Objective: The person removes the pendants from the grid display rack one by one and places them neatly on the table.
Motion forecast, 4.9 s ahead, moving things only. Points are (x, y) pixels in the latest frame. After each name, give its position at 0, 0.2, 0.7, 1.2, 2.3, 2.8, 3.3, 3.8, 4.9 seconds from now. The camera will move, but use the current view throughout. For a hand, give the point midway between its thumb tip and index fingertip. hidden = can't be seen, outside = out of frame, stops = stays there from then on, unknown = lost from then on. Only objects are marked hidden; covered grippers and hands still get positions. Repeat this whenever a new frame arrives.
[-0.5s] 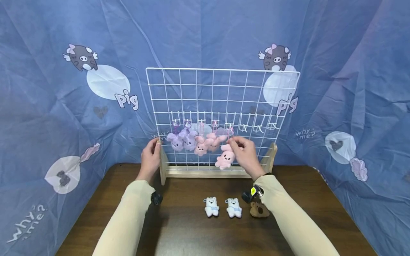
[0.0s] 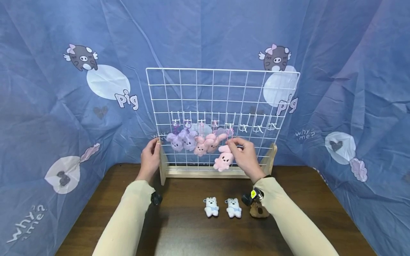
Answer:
pink plush bunny pendant: (224, 159) (223, 159) (220, 159) (214, 163) (202, 178) (198, 187) (193, 197) (191, 202) (187, 205)
right hand: (224, 141) (225, 142) (222, 142) (216, 145) (203, 162) (198, 171) (193, 181) (191, 186) (190, 188)

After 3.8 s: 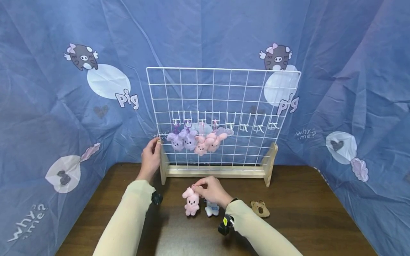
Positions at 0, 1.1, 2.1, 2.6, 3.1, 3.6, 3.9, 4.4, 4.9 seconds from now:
right hand: (191, 186) (191, 188) (196, 183) (207, 169) (216, 149) (218, 142) (220, 140) (218, 140) (216, 141)

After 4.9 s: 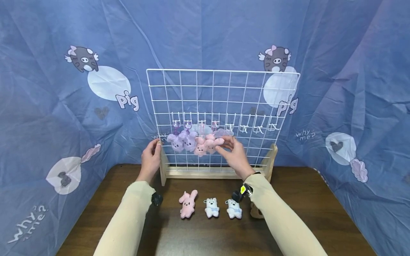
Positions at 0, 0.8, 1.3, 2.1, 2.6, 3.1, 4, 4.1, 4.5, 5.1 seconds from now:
pink plush bunny pendant: (212, 144) (213, 145) (214, 148) (213, 154) (213, 155) (214, 156) (217, 159) (217, 162) (222, 172) (228, 194)
right hand: (215, 142) (213, 140) (213, 138) (212, 140) (212, 140) (213, 141) (215, 144) (215, 146) (219, 156) (226, 177)

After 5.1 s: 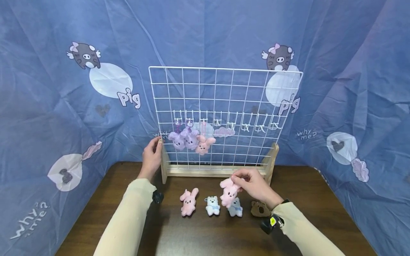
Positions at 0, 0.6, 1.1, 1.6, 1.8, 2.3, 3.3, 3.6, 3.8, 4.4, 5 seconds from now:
pink plush bunny pendant: (229, 192) (237, 208) (247, 217) (257, 228) (260, 231) (267, 241) stops
right hand: (227, 175) (234, 189) (241, 198) (249, 208) (251, 212) (255, 220) (258, 210) (250, 195) (245, 190) (234, 183) (225, 163)

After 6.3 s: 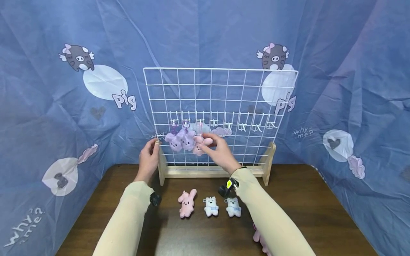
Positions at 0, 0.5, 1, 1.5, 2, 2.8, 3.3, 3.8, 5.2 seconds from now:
pink plush bunny pendant: (201, 145) (200, 149) (202, 154) (198, 154) (197, 154) (200, 157) (205, 166) (213, 170) (230, 209)
right hand: (199, 139) (197, 139) (199, 140) (200, 139) (200, 139) (202, 142) (207, 151) (214, 157) (226, 189)

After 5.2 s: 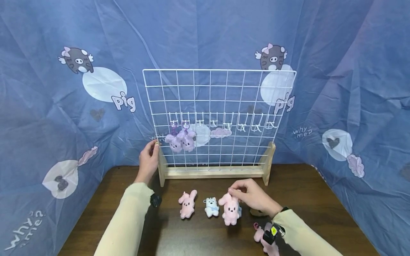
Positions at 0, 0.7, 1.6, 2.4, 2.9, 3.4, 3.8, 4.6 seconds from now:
pink plush bunny pendant: (230, 209) (235, 226) (239, 238) stops
right hand: (226, 189) (230, 204) (231, 216) (233, 221) (235, 213) (235, 204) (232, 194) (221, 170)

